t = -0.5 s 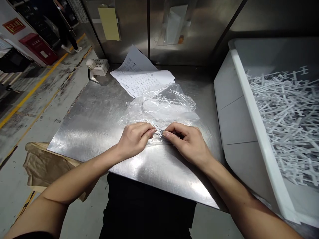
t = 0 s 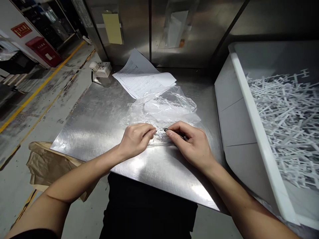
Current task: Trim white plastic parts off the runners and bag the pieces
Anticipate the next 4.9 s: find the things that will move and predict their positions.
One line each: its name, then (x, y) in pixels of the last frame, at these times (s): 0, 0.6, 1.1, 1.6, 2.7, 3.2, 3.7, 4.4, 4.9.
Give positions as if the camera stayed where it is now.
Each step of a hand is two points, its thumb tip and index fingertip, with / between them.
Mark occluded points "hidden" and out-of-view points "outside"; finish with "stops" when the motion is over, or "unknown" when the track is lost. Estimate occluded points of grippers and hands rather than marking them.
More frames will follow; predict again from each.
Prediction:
white plastic runner: (159, 131) (157, 133) (157, 134) (160, 134) (165, 140) (165, 140) (165, 139) (163, 140) (162, 139)
left hand: (155, 130)/(154, 136) (155, 130)/(155, 134) (155, 131)/(154, 134) (156, 133)/(156, 135) (163, 141)/(159, 146) (163, 142)/(159, 146) (162, 140)/(159, 145) stops

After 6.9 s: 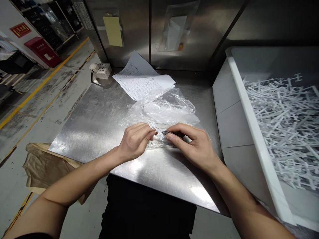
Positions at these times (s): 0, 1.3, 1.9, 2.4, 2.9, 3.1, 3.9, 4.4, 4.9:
small metal nippers: (167, 133) (163, 136) (162, 136) (164, 133) (173, 125) (169, 129) (163, 134) (158, 126) (158, 125)
white plastic runner: (158, 131) (157, 133) (157, 136) (158, 134) (163, 139) (149, 143) hidden hidden hidden
left hand: (155, 132)/(153, 139) (154, 132)/(155, 136) (154, 133)/(153, 139) (154, 133)/(153, 138) (160, 141)/(161, 144) (146, 148)/(150, 148) (43, 159)/(40, 157) unknown
right hand: (167, 134)/(166, 136) (164, 138)/(166, 142) (162, 136)/(166, 143) (165, 132)/(167, 139) (173, 128)/(173, 129) (169, 132)/(170, 131) (159, 139)/(162, 134) (156, 129)/(155, 124) (154, 131)/(156, 123)

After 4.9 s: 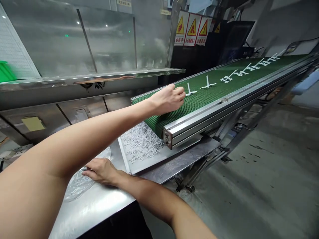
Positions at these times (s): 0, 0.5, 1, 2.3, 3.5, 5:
small metal nippers: (84, 169) (85, 169) (89, 165) (93, 161) (87, 173) (85, 176)
white plastic runner: (153, 102) (147, 99) (77, 172) (81, 175) (84, 180) (85, 181)
left hand: (176, 100)/(176, 103) (138, 101)/(140, 104) (76, 172)/(78, 179) (79, 181)/(82, 184) (85, 181)/(84, 187) (85, 181)/(84, 188)
right hand: (81, 174)/(82, 168) (84, 173)/(84, 170) (87, 167)/(87, 168) (91, 166)/(94, 166) (87, 174)/(87, 176) (85, 176)/(86, 179)

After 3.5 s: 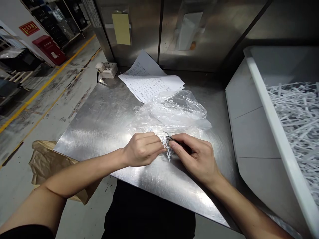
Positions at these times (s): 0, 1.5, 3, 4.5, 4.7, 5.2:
white plastic runner: (166, 146) (167, 148) (161, 135) (162, 138) stops
left hand: (166, 148)/(161, 151) (166, 147)/(160, 151) (160, 136)/(156, 142) stops
right hand: (171, 141)/(169, 142) (170, 144)/(169, 148) (174, 140)/(172, 142) (170, 144)/(172, 150) stops

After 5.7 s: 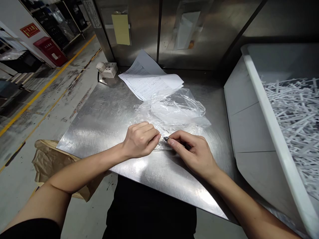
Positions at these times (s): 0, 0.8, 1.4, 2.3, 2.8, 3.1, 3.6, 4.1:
small metal nippers: (167, 139) (176, 132) (172, 134) (171, 134) (170, 136) (169, 136) (169, 138) (167, 139)
white plastic runner: (162, 136) (167, 138) (168, 141) (168, 143) stops
left hand: (160, 135)/(157, 138) (163, 139)/(163, 139) (166, 142)/(165, 144) (167, 144)/(165, 146) (168, 144)/(166, 147) (169, 146)/(164, 147) (168, 145)/(161, 148) (167, 145)/(159, 148)
right hand: (169, 140)/(170, 146) (176, 132)/(175, 138) (173, 134)/(173, 139) (172, 135)/(172, 140) (171, 135)/(171, 142) (171, 136)/(171, 143) (171, 139)/(170, 143) (169, 140)/(169, 143)

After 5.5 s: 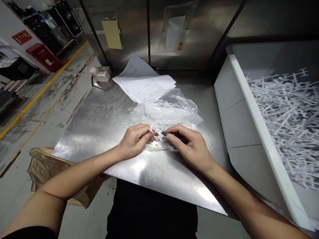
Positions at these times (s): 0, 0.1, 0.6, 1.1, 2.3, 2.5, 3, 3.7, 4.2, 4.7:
small metal nippers: (165, 133) (165, 134) (166, 134) (165, 135) (164, 137) (165, 135) (164, 138) stops
white plastic runner: (156, 131) (156, 132) (157, 132) (156, 132) (158, 134) (158, 134) (157, 135) (157, 134) (158, 138) (158, 138)
right hand: (167, 134)/(165, 136) (167, 135)/(166, 137) (167, 135)/(165, 137) (168, 136)/(166, 137) (167, 137)/(167, 142) (167, 136)/(166, 139) (166, 139)/(164, 141) (165, 139)/(164, 140) (163, 138)/(166, 144) (163, 138)/(165, 144)

